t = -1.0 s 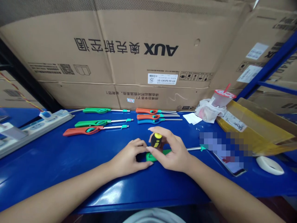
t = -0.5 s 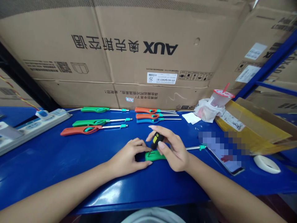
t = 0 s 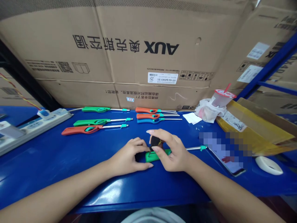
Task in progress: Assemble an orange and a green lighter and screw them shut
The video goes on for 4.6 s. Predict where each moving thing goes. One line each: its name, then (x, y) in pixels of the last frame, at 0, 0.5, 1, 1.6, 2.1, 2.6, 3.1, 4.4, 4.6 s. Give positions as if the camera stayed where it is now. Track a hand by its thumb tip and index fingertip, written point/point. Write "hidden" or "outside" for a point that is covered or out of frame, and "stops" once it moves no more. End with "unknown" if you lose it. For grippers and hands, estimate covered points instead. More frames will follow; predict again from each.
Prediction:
left hand: (151, 165)/(153, 155) (148, 121)/(150, 116) (145, 122)/(151, 117) (148, 118)/(150, 114) (150, 166)/(155, 153) (153, 162)/(156, 155) stops
right hand: (155, 148)/(148, 131) (156, 147)/(151, 131) (157, 146)/(150, 132) (157, 146)/(151, 131) (156, 144)/(151, 128) (159, 142)/(152, 127) (154, 146)/(151, 131) (149, 145)/(146, 134) (156, 142)/(145, 124)

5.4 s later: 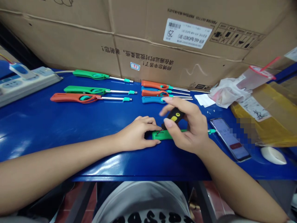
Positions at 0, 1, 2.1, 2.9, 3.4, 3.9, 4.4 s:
right hand: (165, 122)/(163, 101) (170, 123)/(165, 106) (171, 121)/(164, 102) (162, 128)/(162, 109) (172, 122)/(161, 96) (165, 123)/(162, 105) (168, 123)/(162, 99)

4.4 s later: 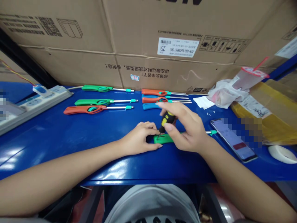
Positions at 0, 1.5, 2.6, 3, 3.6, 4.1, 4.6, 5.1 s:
green utility lighter: (176, 137) (176, 137) (163, 133) (160, 120) (161, 127) stops
black and yellow screwdriver: (167, 122) (170, 122) (184, 113) stops
left hand: (162, 146)/(163, 138) (162, 146)/(164, 137) (152, 137)/(153, 131) (145, 120)/(148, 120) (156, 130)/(154, 130) (156, 125)/(152, 130) (156, 130)/(152, 132) (153, 131)/(157, 125)
right hand: (164, 126)/(156, 107) (164, 124)/(159, 107) (185, 117)/(182, 111) (188, 130)/(182, 122) (171, 133)/(166, 133) (174, 127)/(172, 128) (173, 128)/(172, 130) (170, 128)/(168, 127)

